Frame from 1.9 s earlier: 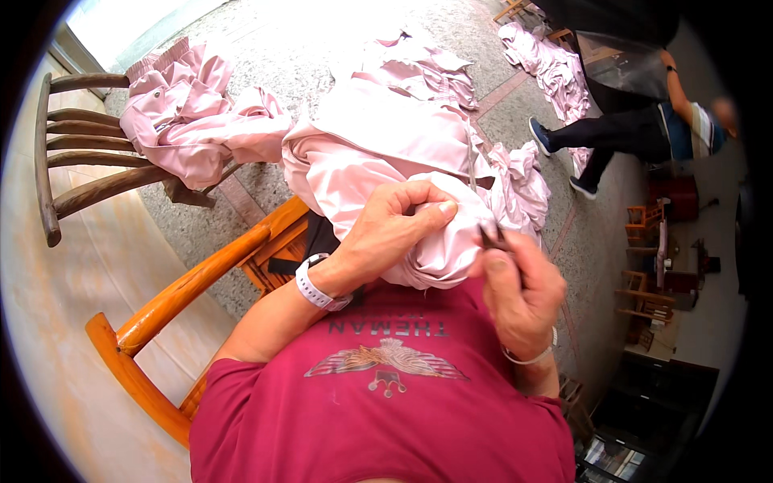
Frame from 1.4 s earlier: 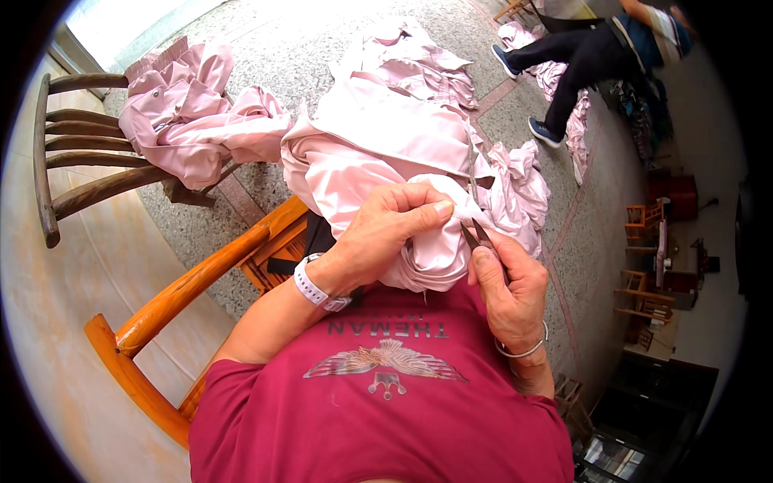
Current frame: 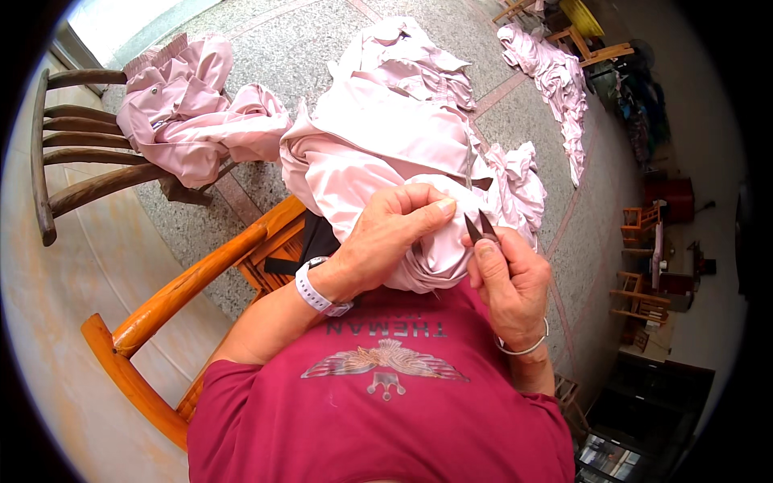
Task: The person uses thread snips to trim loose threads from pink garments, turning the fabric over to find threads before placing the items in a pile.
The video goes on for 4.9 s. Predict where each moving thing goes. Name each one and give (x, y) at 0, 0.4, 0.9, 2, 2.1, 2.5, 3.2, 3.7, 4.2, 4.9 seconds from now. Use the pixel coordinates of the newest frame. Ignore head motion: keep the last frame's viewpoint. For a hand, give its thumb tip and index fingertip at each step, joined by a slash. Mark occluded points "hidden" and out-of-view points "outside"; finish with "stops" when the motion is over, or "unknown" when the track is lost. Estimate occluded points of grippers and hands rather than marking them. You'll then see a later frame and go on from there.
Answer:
metal thread snips: (483, 233) (477, 238) (476, 234) (477, 233) (476, 233) (478, 221) (472, 233) (469, 231) (488, 219) (485, 218)
right hand: (484, 240)/(468, 238) (478, 248)/(466, 237) (477, 240)/(466, 234) (478, 244)/(466, 235) (479, 243)/(466, 238) (476, 228)/(468, 246) (473, 243)/(462, 233) (469, 239)/(462, 243) (462, 227)/(468, 228) (471, 228)/(468, 224)

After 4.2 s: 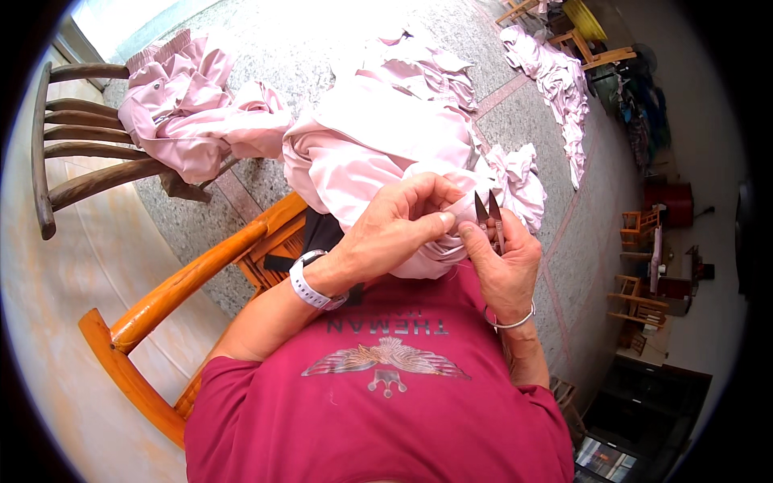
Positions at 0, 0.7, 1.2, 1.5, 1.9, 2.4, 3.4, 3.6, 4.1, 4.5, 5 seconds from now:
metal thread snips: (490, 219) (486, 218) (477, 239) (477, 240) (474, 235) (486, 238) (477, 241) (477, 241) (492, 213) (476, 241) (478, 239)
left hand: (455, 217)/(461, 207) (454, 211)/(457, 215) (455, 212)/(452, 231) (454, 212)/(450, 231) (455, 219)/(454, 234) (454, 211)/(457, 218) (454, 218)/(453, 227) (454, 218)/(453, 228) (459, 220)/(461, 224) (453, 213)/(457, 216) (454, 216)/(456, 219)
right hand: (464, 227)/(470, 227) (472, 227)/(469, 223) (474, 248)/(470, 239) (475, 250)/(468, 239) (474, 240)/(467, 251) (484, 241)/(475, 244) (475, 251)/(471, 245) (473, 250)/(469, 245) (484, 219)/(481, 240) (474, 249)/(475, 258) (476, 247)/(474, 263)

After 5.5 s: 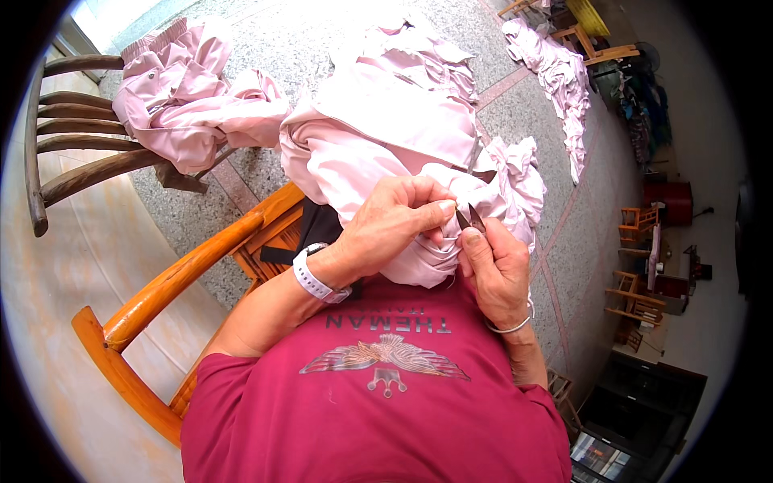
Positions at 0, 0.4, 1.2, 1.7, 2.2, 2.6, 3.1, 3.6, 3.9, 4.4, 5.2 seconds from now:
metal thread snips: (472, 223) (486, 214) (505, 213) (489, 213) (484, 229) (482, 226) (478, 221) (481, 225) (480, 226) (479, 227) (480, 220)
left hand: (453, 210)/(456, 211) (453, 204)/(456, 203) (443, 200)/(452, 187) (457, 205)/(455, 215) (455, 195)/(457, 208) (458, 198)/(463, 209) (456, 205)/(459, 219) (453, 197)/(459, 210) (455, 199)/(459, 215) (456, 200)/(459, 215) (450, 195)/(453, 210)
right hand: (468, 230)/(468, 252) (461, 226)/(471, 226) (476, 216)/(484, 216) (472, 225)/(467, 220) (486, 232)/(476, 230) (480, 237)/(467, 238) (475, 231)/(463, 239) (478, 234)/(465, 240) (478, 236)/(466, 244) (478, 237)/(467, 246) (474, 229)/(468, 235)

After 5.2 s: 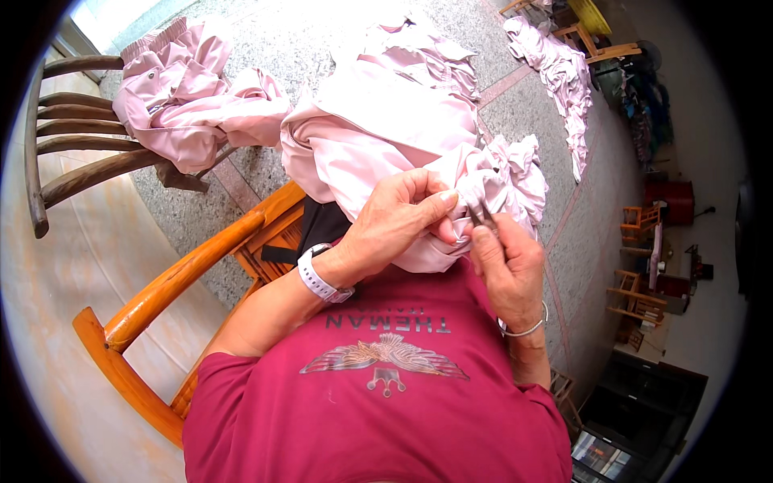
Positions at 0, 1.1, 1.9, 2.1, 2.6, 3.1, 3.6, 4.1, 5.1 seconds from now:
metal thread snips: (483, 220) (476, 229) (484, 211) (545, 216) (528, 207) (560, 197) (508, 229) (519, 204) (529, 190)
pale pink garment: (394, 159) (393, 160) (395, 158) (401, 158) (409, 157) (413, 158) (406, 157) (410, 167) (405, 159)
left hand: (453, 194)/(456, 209) (454, 199)/(458, 215) (455, 199)/(456, 210) (460, 200)/(458, 207) (462, 232)/(472, 214) (458, 216)/(450, 208) (410, 186)/(445, 146) (452, 201)/(458, 190) (446, 201)/(452, 192)
right hand: (477, 229)/(471, 235) (476, 240)/(467, 244) (480, 218)/(475, 235) (505, 215)/(512, 213) (508, 214)/(508, 209) (535, 201)/(532, 197) (481, 233)/(484, 226) (499, 207)/(494, 207) (513, 190)/(502, 194)

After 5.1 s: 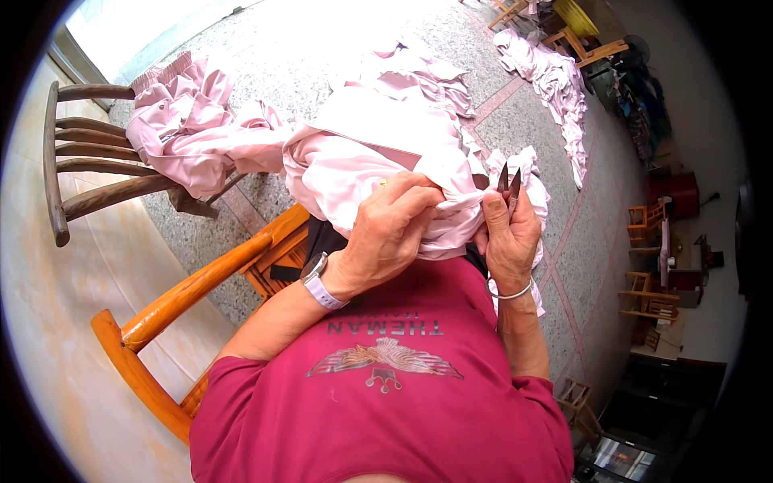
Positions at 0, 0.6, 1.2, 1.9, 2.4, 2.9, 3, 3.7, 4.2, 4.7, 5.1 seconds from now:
metal thread snips: (508, 192) (486, 212) (485, 227) (476, 252) (476, 249) (482, 238) (479, 241) (476, 240) (479, 245) (475, 247) (474, 238)
left hand: (431, 210)/(435, 201) (445, 255)/(442, 228) (450, 233)/(456, 227) (451, 240)/(462, 236) (451, 239)/(459, 235) (444, 224)/(456, 227) (442, 222)/(456, 227) (443, 224)/(457, 229) (442, 215)/(458, 227) (443, 217)/(459, 234) (444, 215)/(459, 234)
right hand: (492, 194)/(484, 199) (474, 213)/(475, 223) (484, 242)/(469, 243) (476, 261)/(457, 252) (473, 259)/(456, 251) (480, 249)/(461, 244) (479, 252)/(460, 245) (476, 250)/(458, 245) (477, 255)/(460, 247) (472, 257)/(458, 248) (470, 249)/(458, 247)

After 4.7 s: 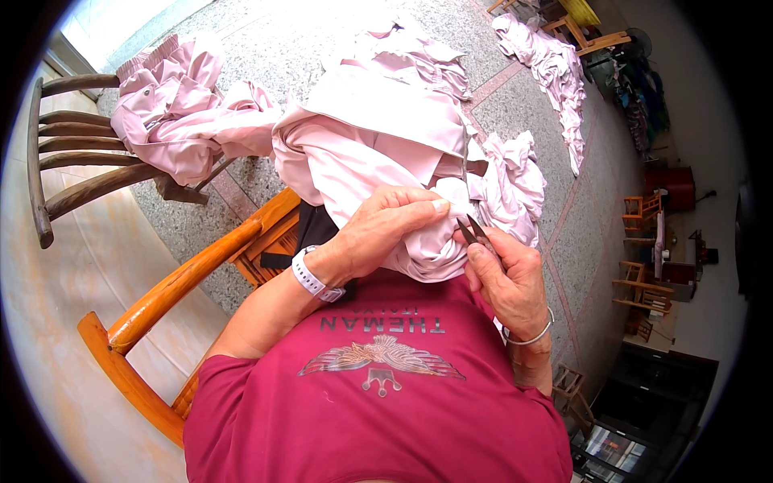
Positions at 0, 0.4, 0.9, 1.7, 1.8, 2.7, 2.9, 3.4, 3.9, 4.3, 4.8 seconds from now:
metal thread snips: (476, 237) (475, 227) (474, 233) (469, 223) (469, 219) (473, 232) (473, 232) (470, 226) (485, 223) (475, 236) (473, 236)
left hand: (442, 205)/(459, 223) (443, 203)/(459, 223) (443, 200)/(457, 220) (441, 198)/(458, 217) (441, 198)/(458, 217) (453, 225)/(457, 217) (453, 226)/(458, 217) (451, 228)/(453, 224) (446, 214)/(454, 209) stops
right hand: (472, 247)/(458, 238) (471, 239)/(458, 236) (472, 244)/(456, 248) (467, 233)/(455, 243) (466, 228)/(455, 240) (474, 242)/(457, 247) (472, 243)/(456, 248) (469, 237)/(457, 247) (482, 232)/(468, 239) (474, 248)/(460, 253) (471, 247)/(457, 252)

